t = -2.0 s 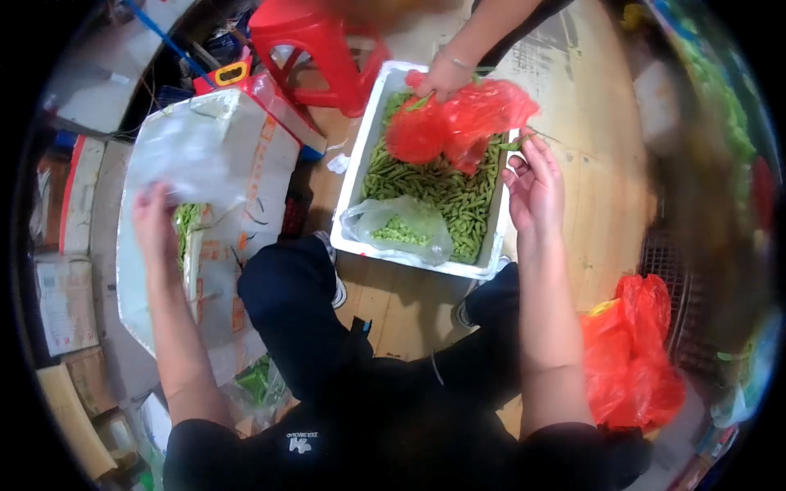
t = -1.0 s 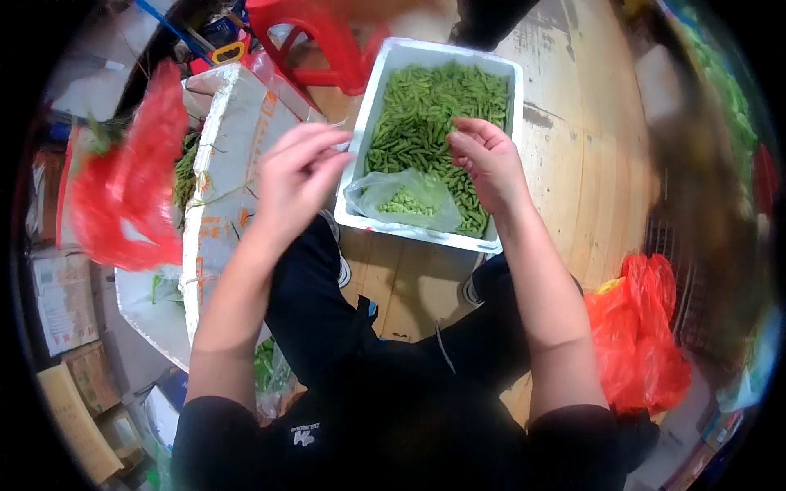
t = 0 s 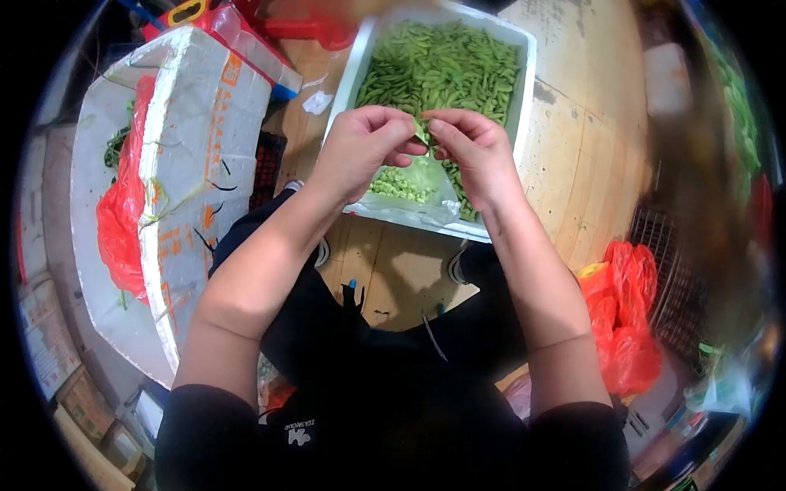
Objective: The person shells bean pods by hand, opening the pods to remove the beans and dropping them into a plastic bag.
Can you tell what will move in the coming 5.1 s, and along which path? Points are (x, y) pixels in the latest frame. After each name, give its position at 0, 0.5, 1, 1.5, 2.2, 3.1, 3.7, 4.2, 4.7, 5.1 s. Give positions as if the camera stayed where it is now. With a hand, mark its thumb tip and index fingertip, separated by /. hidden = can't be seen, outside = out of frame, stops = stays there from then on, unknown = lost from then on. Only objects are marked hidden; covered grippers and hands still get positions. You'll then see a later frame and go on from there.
green bean pod: (421, 130) (432, 121) (437, 121) (442, 125) (439, 126) (420, 120) (435, 120) (438, 120) (477, 112) (415, 129)
left hand: (411, 122)/(416, 121) (420, 119)/(426, 116) (423, 123)/(425, 111) (430, 128)/(437, 122) (406, 141)/(407, 137) (409, 117)/(410, 107) (425, 128)/(429, 112) (424, 126)/(429, 112) (394, 158)/(398, 152) (411, 137)/(421, 132)
right hand: (434, 125)/(425, 118) (445, 120)/(435, 121) (448, 122)/(442, 118) (442, 130)/(442, 121) (453, 126)/(451, 120) (436, 122)/(427, 116) (446, 115)/(436, 118) (448, 127)/(445, 111) (486, 124)/(480, 113) (458, 150)/(449, 140)

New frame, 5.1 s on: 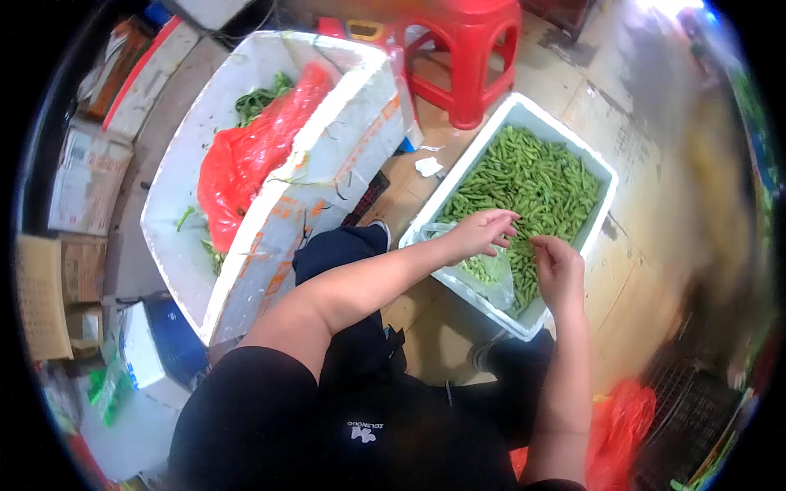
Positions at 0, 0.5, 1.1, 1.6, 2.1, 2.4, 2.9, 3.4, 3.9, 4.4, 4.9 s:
green bean pod: (513, 223) (262, 129) hidden hidden hidden hidden hidden hidden hidden hidden hidden
green bean pod: hidden hidden hidden hidden hidden (499, 214) (546, 233) (516, 250) (514, 240) (519, 240) (522, 238)
left hand: (509, 228)/(516, 228) (257, 142)/(272, 126) (508, 194)/(509, 190) (504, 217)/(515, 212) (496, 217)/(501, 218) (494, 215)/(500, 212) (525, 232)/(528, 224) (506, 257)/(507, 257) (511, 237)/(510, 249) (513, 231)/(515, 246) (517, 234)/(514, 246)
right hand: (540, 249)/(536, 240) (520, 262)/(519, 252) (602, 262)/(604, 252) (586, 272)/(589, 261) (566, 260)/(568, 250) (573, 261)/(574, 254) (560, 260)/(566, 243) (525, 263)/(525, 257) (522, 248)/(523, 247) (524, 245)/(523, 235) (526, 248)/(527, 236)

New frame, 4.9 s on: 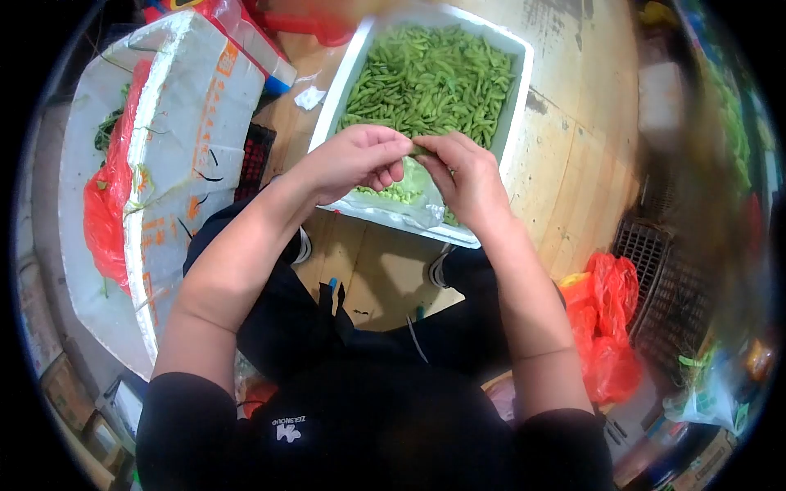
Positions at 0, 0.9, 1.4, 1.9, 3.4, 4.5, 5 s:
green bean pod: (418, 149) (486, 127) (433, 140) (421, 138) (425, 148) (104, 183) (104, 183)
green bean pod: hidden hidden hidden hidden hidden (110, 187) (378, 103)
left hand: (408, 146)/(411, 162) (410, 150)/(426, 165) (408, 144)/(421, 137) (409, 146)/(410, 132) (407, 145)/(417, 141) (93, 182)/(101, 162) (363, 104)/(375, 87)
right hand: (427, 159)/(423, 144) (497, 122)/(468, 112) (447, 136)/(441, 129) (427, 144)/(423, 133) (441, 142)/(432, 137) (420, 160)/(410, 154) (430, 146)/(423, 129)

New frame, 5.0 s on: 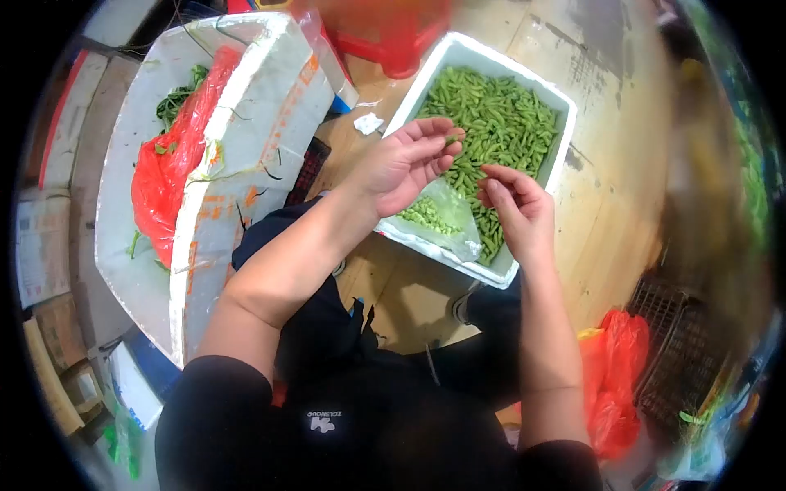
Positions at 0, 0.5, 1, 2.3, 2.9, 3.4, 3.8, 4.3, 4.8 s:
green bean pod: (451, 140) (474, 166) (467, 179) (481, 169) (475, 178) (475, 183) (474, 189) (477, 188) (478, 184)
left hand: (439, 139)/(450, 126) (458, 159)/(464, 150) (457, 167)/(465, 164) (471, 181)/(477, 169) (465, 188)/(469, 181) (465, 192)/(470, 184) (463, 197)/(463, 191) (474, 198)/(470, 199) (472, 191)/(477, 187)
right hand: (487, 183)/(482, 169) (488, 177)/(487, 166) (498, 172)/(497, 165) (486, 177)/(484, 163) (485, 185)/(482, 171) (484, 188)/(483, 179) (484, 192)/(483, 187) (485, 192)/(483, 189) (492, 184)/(482, 176)

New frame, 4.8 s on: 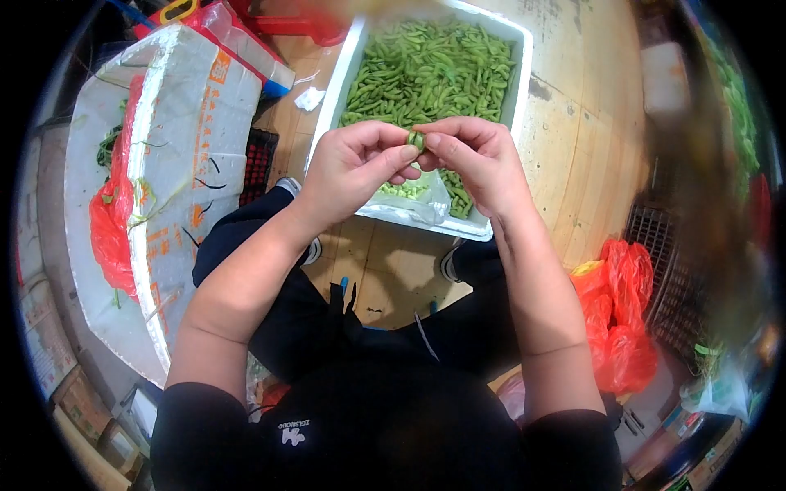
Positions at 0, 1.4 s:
left hand: (408, 151)/(416, 145) (399, 137)/(404, 122)

